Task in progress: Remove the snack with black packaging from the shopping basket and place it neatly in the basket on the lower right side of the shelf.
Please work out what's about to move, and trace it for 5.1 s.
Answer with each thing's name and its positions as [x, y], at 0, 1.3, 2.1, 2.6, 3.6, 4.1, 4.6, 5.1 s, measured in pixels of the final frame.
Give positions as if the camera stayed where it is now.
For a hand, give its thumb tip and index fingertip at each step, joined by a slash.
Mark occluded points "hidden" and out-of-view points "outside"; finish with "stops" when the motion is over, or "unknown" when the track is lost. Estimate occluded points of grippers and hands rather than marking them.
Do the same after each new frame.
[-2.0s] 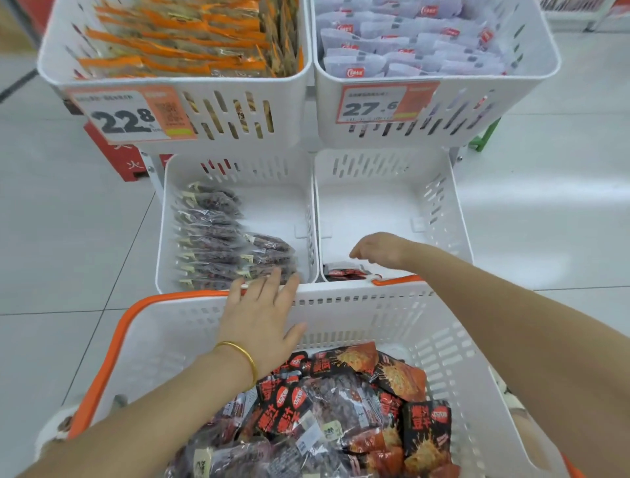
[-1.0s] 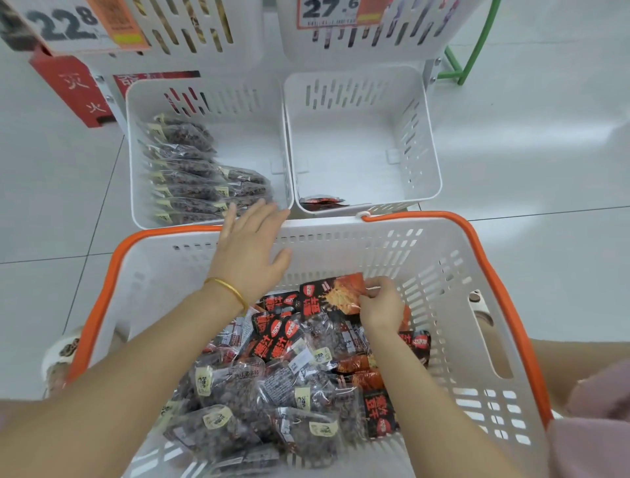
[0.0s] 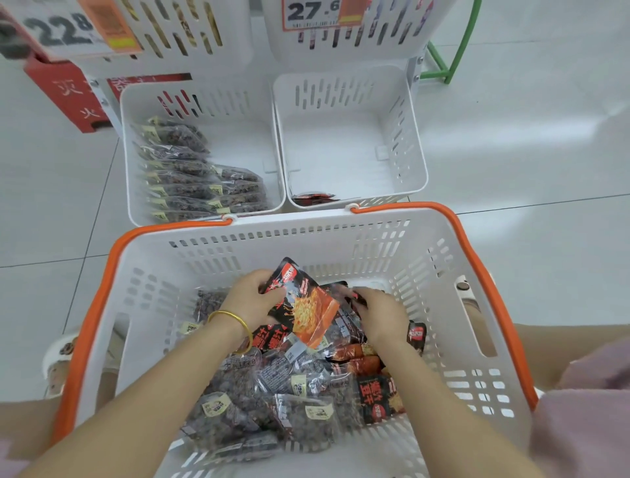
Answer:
black and orange snack packet: [303, 304] [313, 243] [310, 188] stops
black and orange snack packet: [345, 301] [321, 230] [310, 183] [310, 185] [310, 185] [310, 185] hidden hidden
bunch of black snack packets: [268, 337] [268, 337] [268, 337] [268, 337] [271, 330] [279, 276] [324, 136] [307, 175]
left hand: [284, 285]/[288, 279] [314, 212]/[323, 202] [296, 197]/[286, 181] [296, 201]/[284, 186] [222, 284]/[230, 264] [289, 290]/[266, 244] [286, 184]/[268, 155] [277, 190]/[268, 170]
right hand: [358, 296]/[356, 289] [332, 213]/[333, 195] [319, 185]/[308, 173] [324, 174]/[311, 161] [277, 321]/[277, 312] [286, 245]/[302, 240] [337, 134]/[334, 119] [318, 176]/[307, 173]

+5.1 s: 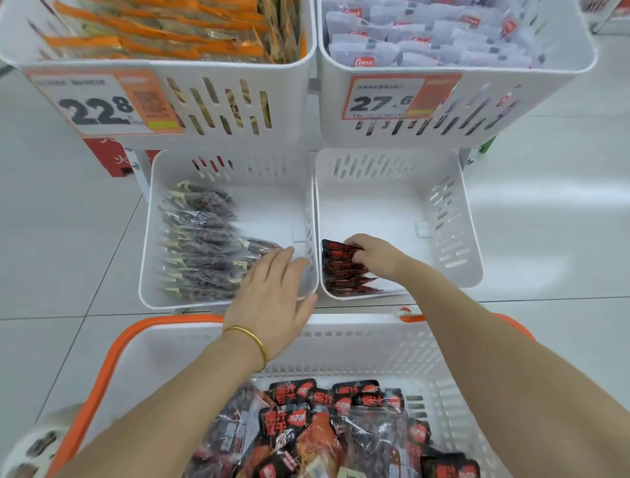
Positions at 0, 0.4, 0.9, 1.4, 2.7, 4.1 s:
clear bag of dark snacks: [376, 439] [376, 439] [376, 439] [364, 444] [250, 467] [278, 442]
left hand: [314, 291]/[302, 256] [308, 285]/[297, 253] [329, 400]/[337, 360] [293, 449]/[292, 393] [252, 426]/[229, 428] [254, 387]/[266, 363]
right hand: [355, 258]/[341, 252] [374, 253]/[360, 228] [420, 431]/[405, 397] [365, 449]/[370, 418] outside outside/[430, 453]

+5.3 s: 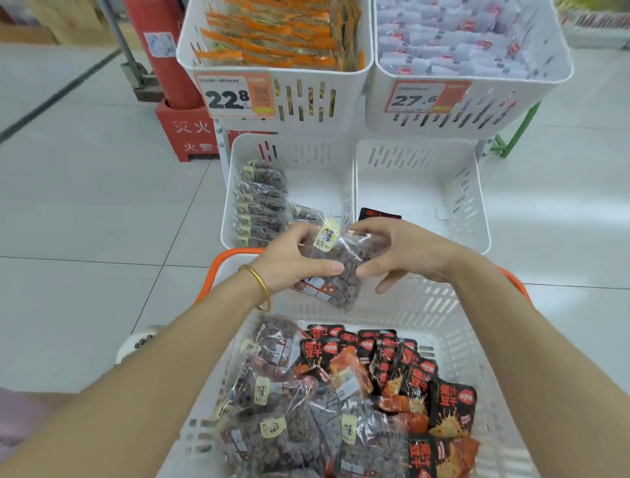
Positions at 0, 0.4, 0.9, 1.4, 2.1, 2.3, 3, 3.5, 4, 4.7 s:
clear bag of dark snacks: [330, 268] [324, 173] [303, 198] stops
clear bag of dark snacks: [337, 261] [326, 168] [303, 191] stops
pair of clear dark snack bags: [271, 439] [271, 439] [271, 439] [271, 439] [271, 439] [264, 433] [314, 325] [312, 297] [310, 293] [317, 155]
left hand: [351, 267]/[332, 234] [282, 215]/[273, 204] [282, 226]/[276, 208] [266, 222]/[268, 211] [245, 305]/[249, 284] [240, 308]/[243, 288] [302, 316]/[285, 285] [293, 289]/[269, 288] [299, 289]/[273, 272] [289, 220]/[286, 200]
right hand: [354, 277]/[341, 231] [333, 182]/[332, 150] [318, 197]/[309, 184] [319, 271]/[300, 256] [262, 390]/[272, 372] [259, 444]/[266, 384] [335, 323]/[340, 307] [366, 287]/[364, 280] [318, 298]/[340, 277] [325, 169]/[325, 140]

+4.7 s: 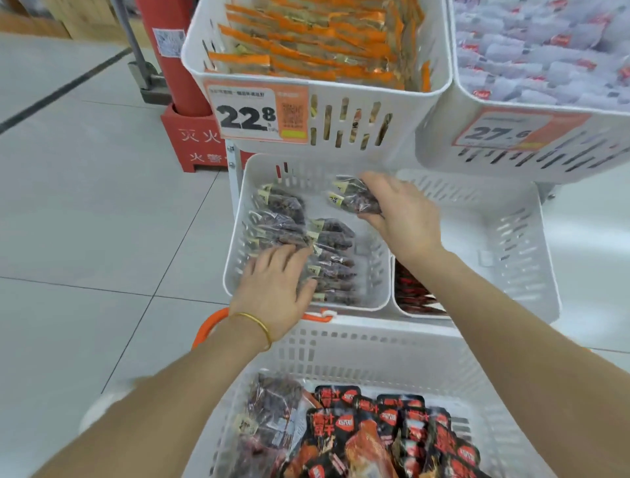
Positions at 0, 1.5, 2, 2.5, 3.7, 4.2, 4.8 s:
pair of clear dark snack bags: [356, 195] [326, 209] stops
clear bag of dark snacks: outside outside outside outside outside outside [431, 464]
clear bag of dark snacks: hidden outside outside [395, 453] [377, 415] [403, 436] [398, 412]
left hand: [312, 273]/[309, 243] [349, 353]/[339, 311] [341, 458]/[335, 408] [400, 403]/[408, 425] [388, 411]/[374, 372] [444, 443]/[412, 398] outside/[392, 365]
right hand: [363, 210]/[365, 174] outside/[393, 453] outside outside/[415, 436] [492, 472]/outside [487, 429]/[508, 458] outside/[442, 329]

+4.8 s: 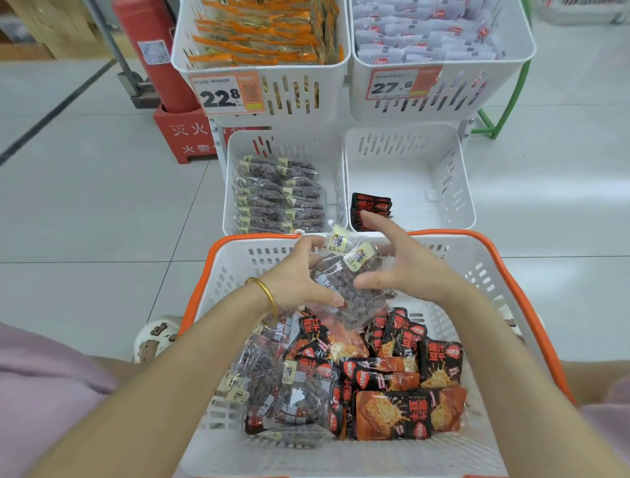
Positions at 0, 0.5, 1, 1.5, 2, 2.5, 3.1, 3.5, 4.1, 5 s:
clear bag of dark snacks: [354, 286] [313, 178] [257, 146] [297, 158] [302, 148] [289, 156] [306, 155] [306, 155] [296, 152] [297, 153]
clear bag of dark snacks: [337, 266] [294, 168] [246, 142] [266, 151] [266, 151] [266, 151] [263, 155] [254, 157] [262, 154] [262, 154]
left hand: [345, 300]/[333, 243] [286, 188]/[264, 161] [268, 205]/[261, 196] [266, 205]/[261, 197] [269, 207]/[264, 194] [270, 207]/[265, 193] [269, 205]/[266, 197] [269, 205]/[266, 199] [270, 207]/[266, 194] [264, 225]/[262, 206]
right hand: [349, 282]/[356, 210] [316, 177]/[312, 147] [271, 152]/[262, 138] [317, 165]/[307, 150] [318, 152]/[309, 143] [290, 154]/[286, 143] [267, 148]/[274, 161] [265, 150]/[265, 158] [292, 159]/[300, 147] [313, 294]/[301, 283]

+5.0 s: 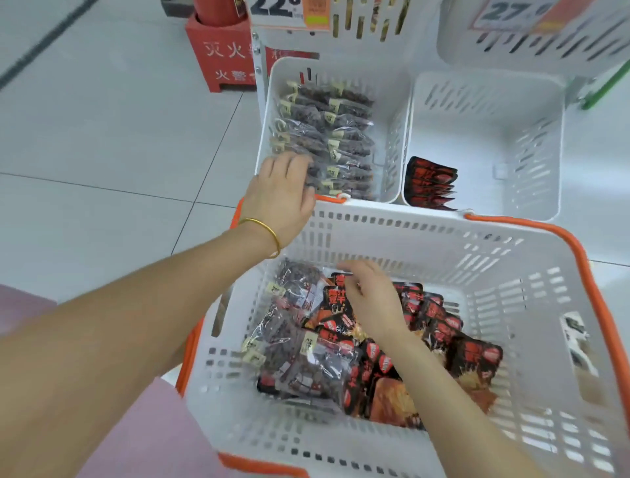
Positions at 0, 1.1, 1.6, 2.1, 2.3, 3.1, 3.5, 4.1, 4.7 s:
pair of clear dark snack bags: [320, 367] [314, 338] [360, 273] [416, 153] [399, 143] [420, 153] [434, 150] [416, 121] [386, 115]
left hand: [305, 187]/[304, 162] [255, 270]/[254, 247] [368, 291]/[354, 207] [350, 168]/[346, 143] [352, 172]/[349, 147] [358, 173]/[358, 143] [388, 169]/[395, 139] [369, 164]/[367, 130] [365, 162]/[367, 123]
right hand: [348, 274]/[335, 259] [318, 325]/[324, 325] [375, 249]/[383, 253] [421, 144]/[446, 148] [403, 136]/[425, 138] [452, 132]/[459, 145] [470, 135]/[472, 149] [440, 112]/[450, 103] [398, 108]/[406, 70]

